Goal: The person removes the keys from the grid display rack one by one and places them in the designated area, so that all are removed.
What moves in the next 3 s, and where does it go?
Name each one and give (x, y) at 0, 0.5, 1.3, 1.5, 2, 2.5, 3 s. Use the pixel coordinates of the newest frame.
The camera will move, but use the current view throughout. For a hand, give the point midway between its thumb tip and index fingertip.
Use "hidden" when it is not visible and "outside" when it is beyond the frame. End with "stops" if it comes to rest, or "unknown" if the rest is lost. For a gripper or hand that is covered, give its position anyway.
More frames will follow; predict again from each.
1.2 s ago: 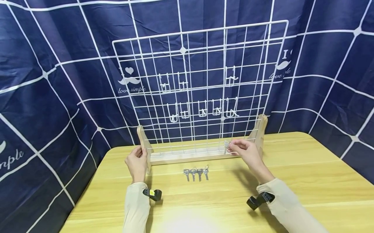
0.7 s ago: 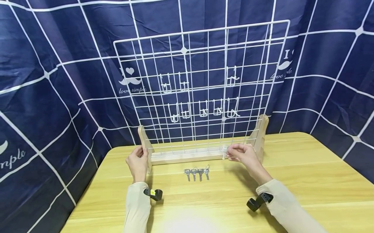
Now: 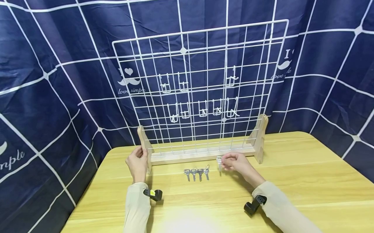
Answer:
silver key with ring: (219, 162) (217, 168) (215, 171) stops
right hand: (228, 162) (225, 167) (223, 171) (221, 171) (221, 172) (221, 171) (226, 174)

